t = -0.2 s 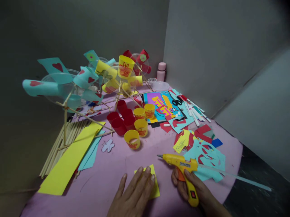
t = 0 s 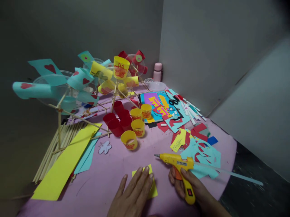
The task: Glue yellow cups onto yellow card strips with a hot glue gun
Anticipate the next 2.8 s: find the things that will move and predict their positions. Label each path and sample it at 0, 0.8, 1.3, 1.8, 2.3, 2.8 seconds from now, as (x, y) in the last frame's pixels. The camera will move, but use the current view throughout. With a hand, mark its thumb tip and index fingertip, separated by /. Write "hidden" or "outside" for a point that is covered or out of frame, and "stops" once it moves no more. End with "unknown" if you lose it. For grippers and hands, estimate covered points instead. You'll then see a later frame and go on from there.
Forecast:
left hand: (157, 216)/(154, 177) outside/(154, 179) outside/(154, 181) (135, 200)/(127, 174) (135, 206)/(134, 175) (140, 210)/(128, 171)

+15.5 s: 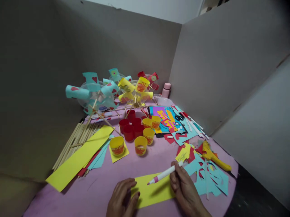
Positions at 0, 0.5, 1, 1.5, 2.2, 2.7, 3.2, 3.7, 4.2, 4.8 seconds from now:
white marker with pink tip: (165, 174) (152, 188) (162, 191) (160, 199) (159, 196) (159, 197) (160, 198) (160, 199) (160, 200) (156, 200)
left hand: (138, 193)/(137, 185) (149, 196)/(150, 192) (135, 202)/(138, 183) (134, 214)/(137, 182) (132, 216)/(137, 182) (132, 215)/(136, 183) (133, 216)/(137, 183) (134, 216)/(137, 184) (134, 215)/(137, 184) (134, 213)/(137, 183)
right hand: (175, 162)/(172, 167) (159, 177)/(156, 180) (147, 181)/(151, 187) (142, 187)/(146, 193) (142, 186)/(146, 193) (143, 185)/(146, 193) (143, 187)/(146, 194) (143, 189)/(145, 196) (143, 188)/(146, 196) (140, 189)/(142, 198)

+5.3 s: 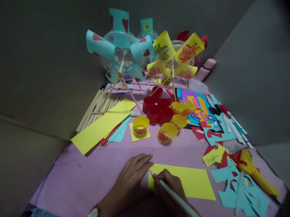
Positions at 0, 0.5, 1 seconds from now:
white marker with pink tip: (174, 195) (175, 198) (179, 199)
right hand: (157, 177)/(157, 185) (156, 182)/(157, 192) (159, 183)/(158, 186)

